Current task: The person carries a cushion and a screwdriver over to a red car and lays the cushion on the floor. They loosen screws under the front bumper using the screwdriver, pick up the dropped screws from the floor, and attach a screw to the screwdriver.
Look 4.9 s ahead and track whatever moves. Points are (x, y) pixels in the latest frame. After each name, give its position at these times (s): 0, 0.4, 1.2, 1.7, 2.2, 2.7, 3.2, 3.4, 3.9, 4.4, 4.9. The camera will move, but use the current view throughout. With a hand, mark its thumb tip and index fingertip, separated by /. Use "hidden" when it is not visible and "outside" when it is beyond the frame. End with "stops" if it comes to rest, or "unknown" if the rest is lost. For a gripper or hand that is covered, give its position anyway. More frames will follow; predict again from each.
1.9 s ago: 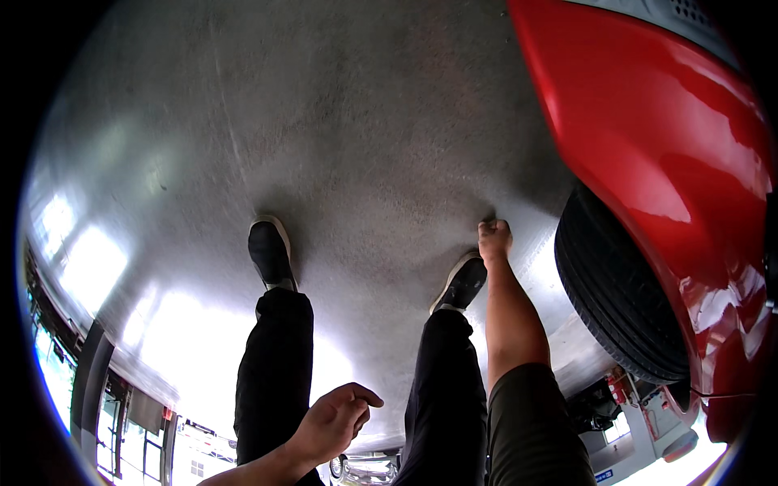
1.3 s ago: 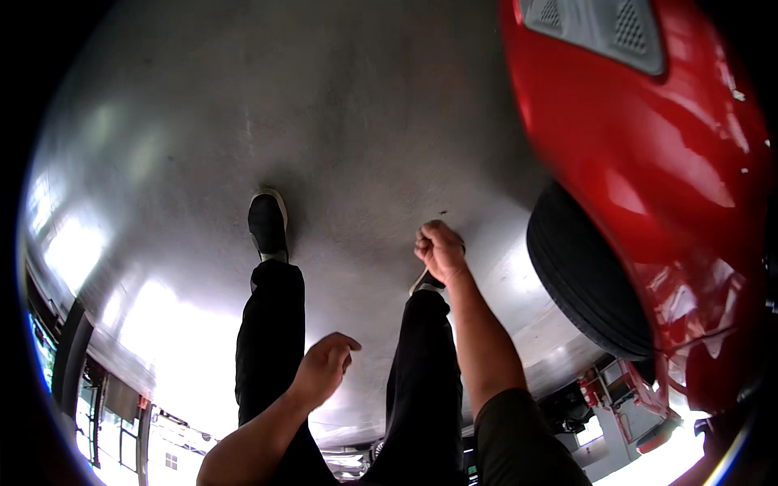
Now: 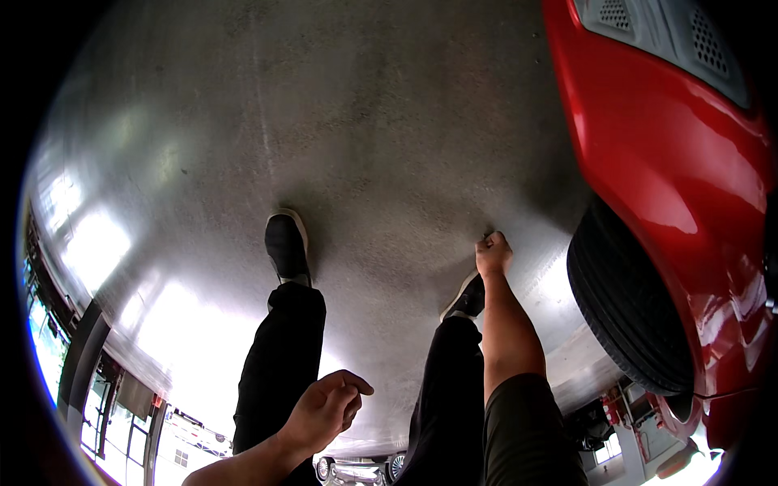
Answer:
handful of small screws: (489, 237) (489, 234) (315, 426) hidden hidden hidden hidden hidden hidden hidden hidden
left hand: (353, 391)/(370, 395) (356, 390)/(373, 394) (301, 429)/(305, 422) unknown
right hand: (482, 239)/(488, 242) (485, 236)/(488, 237) (309, 434)/(319, 421) unknown

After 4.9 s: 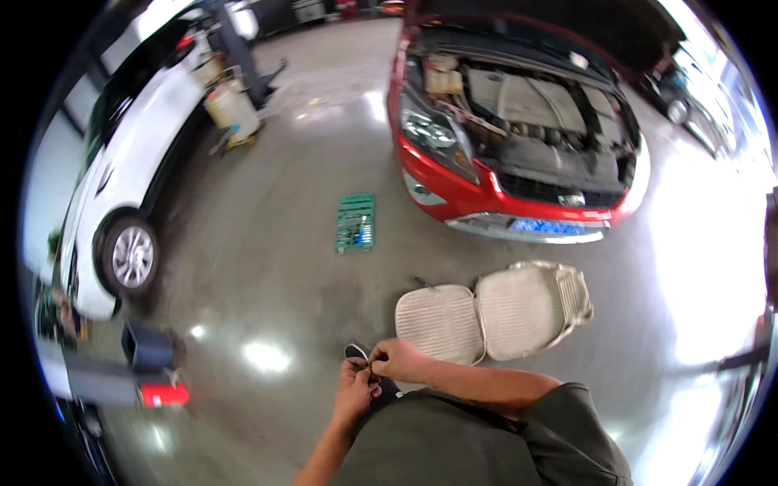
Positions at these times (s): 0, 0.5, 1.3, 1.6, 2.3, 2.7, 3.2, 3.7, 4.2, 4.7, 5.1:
black-handled screwdriver: (423, 283) (423, 283) (423, 283) (423, 283) (425, 289) (448, 295) (515, 309) (513, 314) (514, 312) (512, 312) (505, 313)
handful of small screws: (370, 369) (355, 330) (368, 300) hidden hidden hidden hidden hidden hidden hidden hidden
left hand: (367, 371)/(366, 366) (356, 325)/(360, 326) (377, 298)/(375, 303) (382, 288)/(378, 290) (401, 267)/(392, 265) (399, 251)/(391, 249) (402, 277)/(397, 279) (458, 287)/(452, 288) (466, 278)/(459, 280) (479, 289)/(473, 292) (515, 290)/(511, 289)
right hand: (374, 367)/(374, 364) (360, 331)/(370, 329) (365, 300)/(371, 301) (371, 291)/(375, 292) (417, 281)/(419, 287) (447, 305)/(452, 301) (514, 317)/(520, 314) (511, 322)/(518, 320) (513, 320)/(520, 319) (511, 321)/(519, 319) (506, 320)/(513, 319)

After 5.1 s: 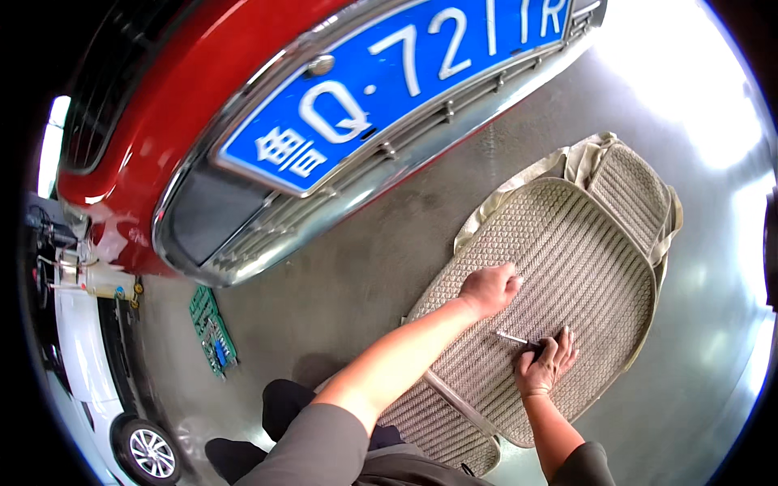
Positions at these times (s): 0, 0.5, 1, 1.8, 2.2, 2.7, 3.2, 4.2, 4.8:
black-handled screwdriver: (523, 343) (510, 327) (303, 316) (368, 191) (390, 187) (403, 180) (414, 190) (400, 190) (395, 194)
screw with copper-colored washer: hidden hidden hidden hidden hidden hidden (351, 160) (372, 157) (366, 156)
left hand: (518, 279)/(506, 284) (518, 287)/(506, 286) (510, 292)/(496, 288) (436, 243)/(425, 238) (366, 187)/(365, 193) (366, 156)/(365, 160) (346, 153)/(354, 154) (350, 154)/(358, 153) (354, 155)/(358, 151)
right hand: (535, 353)/(549, 340) (506, 368)/(513, 355) (287, 342)/(292, 341) (377, 207)/(372, 196) (389, 214)/(393, 203) (409, 200)/(413, 187) (434, 210)/(418, 200) (422, 206)/(407, 196) (415, 210)/(399, 198)

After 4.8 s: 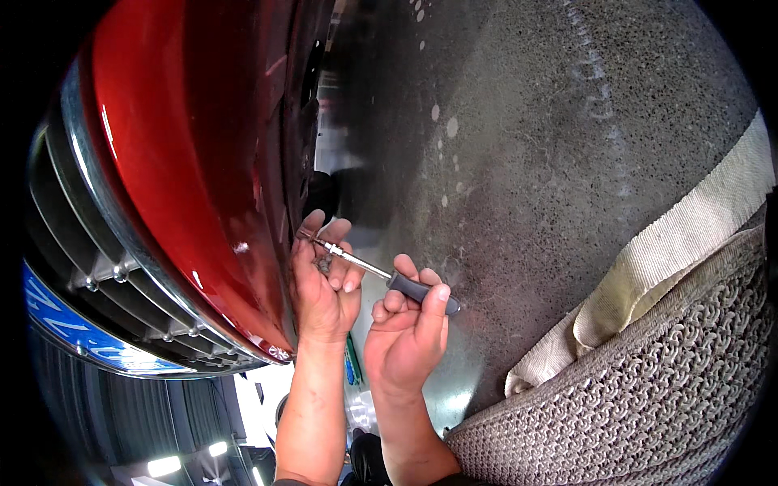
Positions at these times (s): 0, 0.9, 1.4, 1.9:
black-handled screwdriver: (390, 278) (414, 278) (406, 268) (387, 245)
screw with copper-colored washer: (310, 237) (336, 222) (321, 206) (280, 190)
left hand: (302, 236)/(318, 217) (467, 317)/(450, 286) (300, 399)/(279, 364) (259, 333)/(169, 252)
right hand: (451, 291)/(423, 269) (476, 307)/(451, 275) (480, 300)/(458, 267) (473, 275)/(447, 240)

